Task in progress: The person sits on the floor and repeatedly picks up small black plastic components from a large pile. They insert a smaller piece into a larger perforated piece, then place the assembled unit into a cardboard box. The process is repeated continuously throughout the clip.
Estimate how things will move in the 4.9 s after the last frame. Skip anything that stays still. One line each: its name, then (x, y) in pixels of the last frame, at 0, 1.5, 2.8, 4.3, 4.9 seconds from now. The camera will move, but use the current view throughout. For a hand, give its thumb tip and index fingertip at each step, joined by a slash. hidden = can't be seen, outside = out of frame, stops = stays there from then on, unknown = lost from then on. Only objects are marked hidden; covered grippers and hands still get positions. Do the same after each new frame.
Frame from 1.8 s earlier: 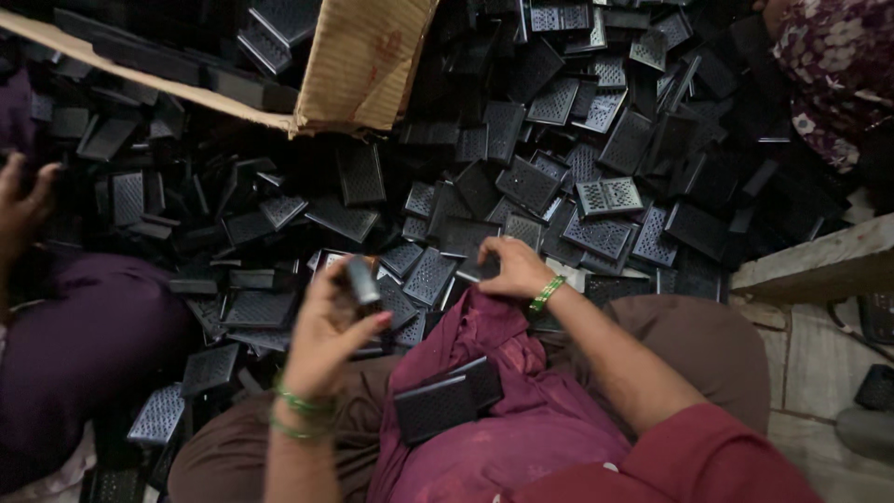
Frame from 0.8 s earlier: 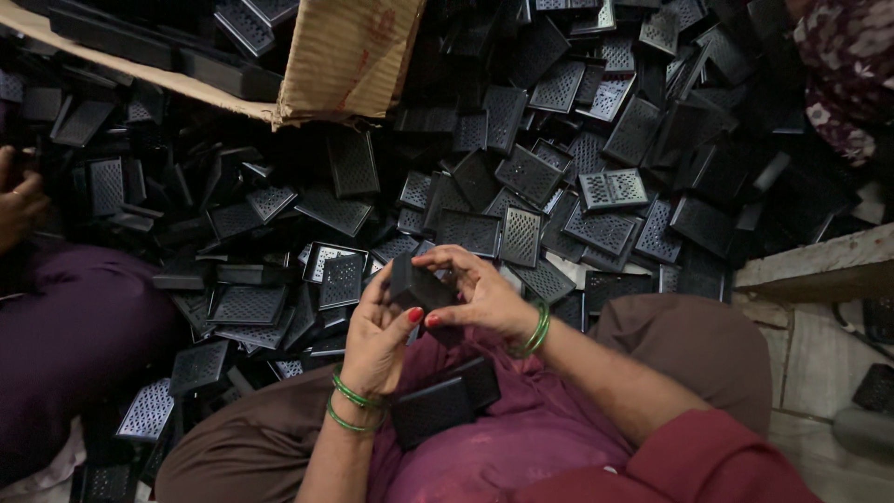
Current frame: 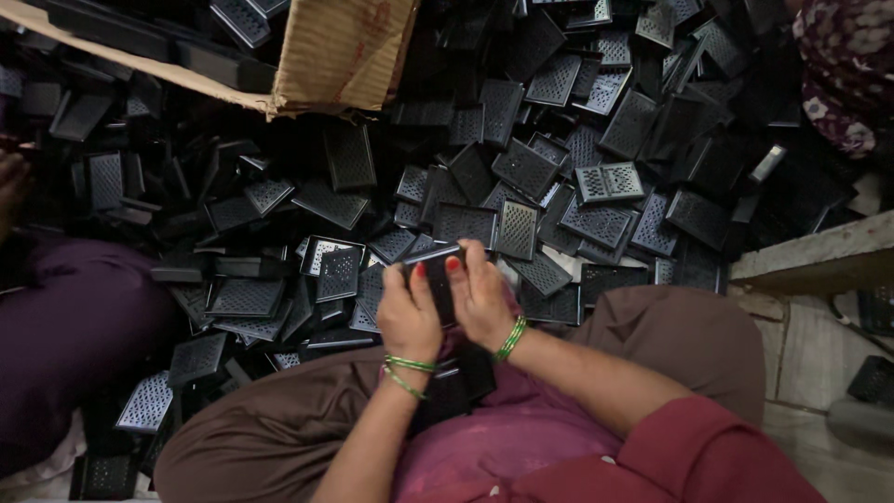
black perforated plastic case: (436, 279) (479, 388) stops
black perforated plastic case: hidden (387, 281) (414, 268) (427, 282) (379, 401)
black plastic insert: hidden (508, 222) (441, 273) hidden hidden
left hand: (417, 269)/(408, 266) (377, 289)/(379, 263) (432, 305)/(412, 255) (388, 260)/(392, 263) (390, 402)/(372, 387)
right hand: (453, 261)/(458, 246) (497, 237)/(518, 200) (431, 295)/(416, 241) (430, 267)/(437, 251) (521, 218)/(543, 189)

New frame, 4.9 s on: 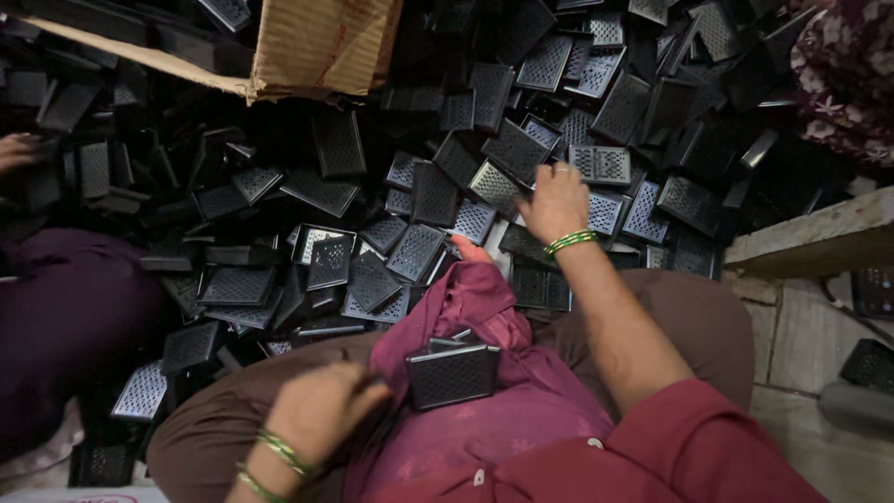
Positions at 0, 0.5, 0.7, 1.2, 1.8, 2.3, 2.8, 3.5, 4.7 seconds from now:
black perforated plastic case: (451, 376) (451, 376) (451, 376) (451, 376) (451, 376) (451, 376) (451, 376) (451, 376) (465, 391)
black perforated plastic case: (369, 387) (375, 401) (375, 401) (375, 401) (375, 401) (375, 401) (375, 401) (375, 401) (395, 382)
black perforated plastic case: (320, 191) (320, 191) (320, 191) (320, 191) (383, 161) (410, 248) (411, 241) (441, 227) (439, 380)
black plastic insert: hidden (542, 183) (494, 226) (455, 250) (453, 251) (433, 250) (424, 243) hidden hidden
left hand: (384, 390)/(366, 375) (380, 367)/(361, 346) (348, 273)/(328, 250) (393, 193)/(382, 158) (383, 179)/(377, 167) (391, 217)/(397, 209) (394, 223)/(411, 211) (441, 244)/(430, 240) (416, 382)/(398, 354)
right hand: (516, 206)/(538, 176) (542, 182)/(541, 170) (508, 209)/(502, 198) (462, 280)/(469, 238) (466, 257)/(454, 235) (432, 249)/(416, 224) (419, 262)/(421, 213) (459, 211)/(463, 215) (499, 405)/(447, 334)

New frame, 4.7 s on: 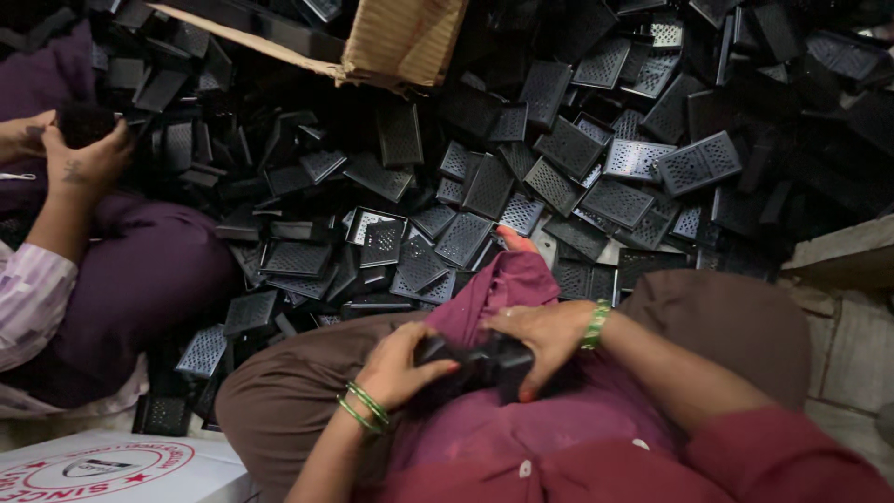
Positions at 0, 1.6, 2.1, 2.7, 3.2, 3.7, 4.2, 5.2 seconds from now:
black perforated plastic case: (436, 361) (265, 264) (315, 174) hidden hidden hidden hidden hidden
black perforated plastic case: hidden hidden hidden hidden (320, 213) (372, 197) (431, 199) (378, 201)
black plastic insert: (400, 134) (400, 134) (400, 134) (400, 134) (427, 132) (469, 151) (443, 187) (456, 196)
left hand: (450, 369)/(434, 341) (252, 273)/(278, 248) (366, 226)/(341, 225) (367, 220)/(306, 205) (367, 228)/(322, 217) (372, 218)/(356, 209) (408, 205)/(418, 201) (355, 207)/(386, 182)

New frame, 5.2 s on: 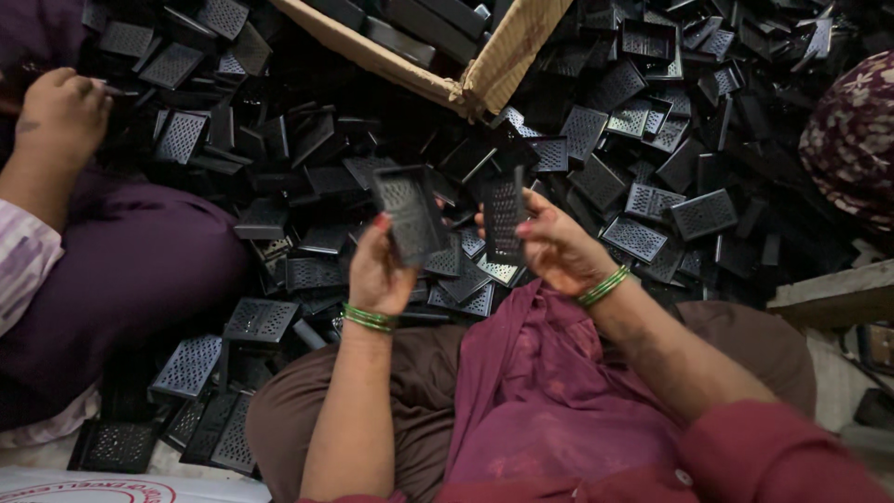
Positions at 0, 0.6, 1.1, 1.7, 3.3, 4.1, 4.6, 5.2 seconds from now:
black perforated plastic case: (411, 214) (456, 228) (456, 231) (459, 233) hidden hidden hidden hidden
black plastic insert: (504, 217) (482, 235) (483, 238) hidden hidden hidden hidden hidden
left hand: (389, 217)/(419, 196) (462, 281)/(451, 208) (462, 284)/(453, 212) (457, 281)/(453, 220) (406, 211)/(391, 208) (391, 205)/(366, 198) (451, 267)/(413, 228) (433, 248)/(383, 212)
right hand: (516, 229)/(496, 188) (483, 281)/(479, 197) (482, 283)/(479, 203) (475, 282)/(471, 205) (445, 58)/(445, 15) (455, 224)/(429, 186) (530, 215)/(549, 169) (468, 226)/(479, 180)

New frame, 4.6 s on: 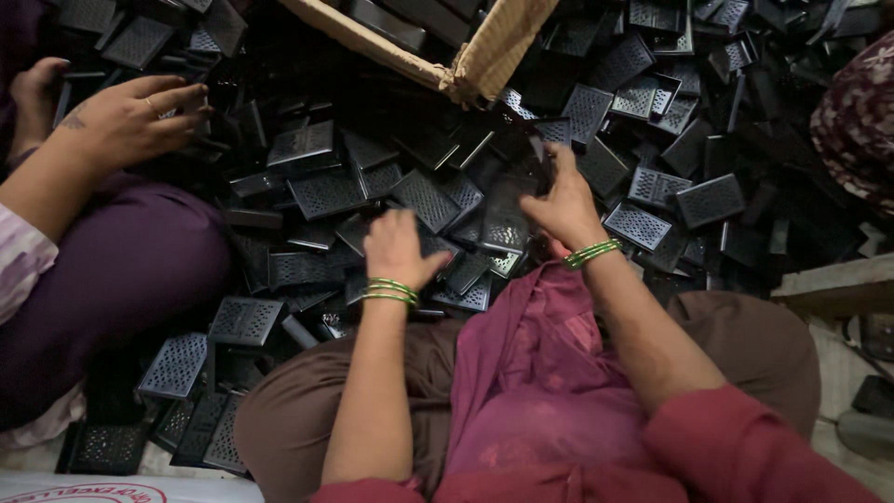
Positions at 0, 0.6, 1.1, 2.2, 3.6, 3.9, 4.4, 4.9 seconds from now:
black perforated plastic case: hidden (406, 228) (350, 207) (501, 268) (435, 195) (427, 209) (435, 212) (460, 220)
black plastic insert: hidden hidden (419, 188) (542, 292) (462, 211) (449, 203) hidden hidden
left hand: (447, 255)/(407, 215) (428, 237)/(375, 199) (328, 190)/(355, 185) (523, 294)/(478, 228) (432, 210)/(431, 196) (392, 208)/(442, 189) (399, 211)/(446, 193) (430, 218)/(442, 213)
right hand: (529, 201)/(548, 152) (464, 213)/(476, 165) (433, 212)/(410, 193) (554, 286)/(544, 249) (455, 243)/(470, 193) (440, 243)/(458, 177) (432, 243)/(445, 184) (450, 251)/(458, 197)

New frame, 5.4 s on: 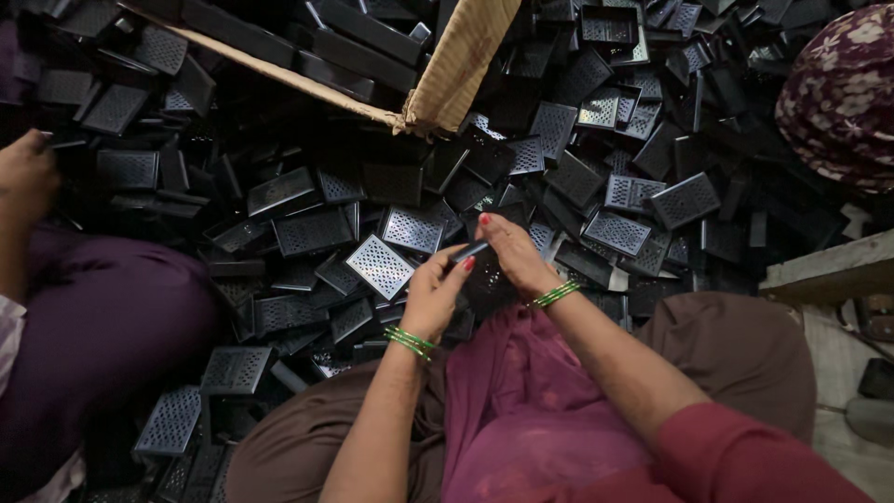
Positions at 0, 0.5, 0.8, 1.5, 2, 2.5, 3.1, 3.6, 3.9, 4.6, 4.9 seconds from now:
black perforated plastic case: (481, 272) (459, 256) (437, 170) hidden hidden hidden hidden hidden hidden hidden hidden
black perforated plastic case: (281, 191) (281, 191) (281, 191) (281, 191) (281, 191) (325, 196) (278, 179) (192, 281) (181, 301) (144, 282) (159, 283)
left hand: (469, 262)/(473, 248) (450, 242)/(436, 250) (367, 230)/(349, 237) (411, 254)/(378, 240) (336, 225)/(287, 201) (352, 215)/(319, 196) (321, 201)/(267, 185) (192, 273)/(218, 248) (148, 301)/(175, 278) (142, 291)/(177, 264) (151, 288)/(181, 262)
right hand: (487, 219)/(481, 239) (477, 237)/(472, 243) (460, 151)/(471, 157) (459, 171)/(465, 152) (413, 231)/(413, 187) (396, 291)/(386, 255) (317, 358)/(294, 332) (335, 328)/(314, 302) (335, 321)/(312, 294) (335, 299)/(310, 287) (334, 318)/(331, 309)

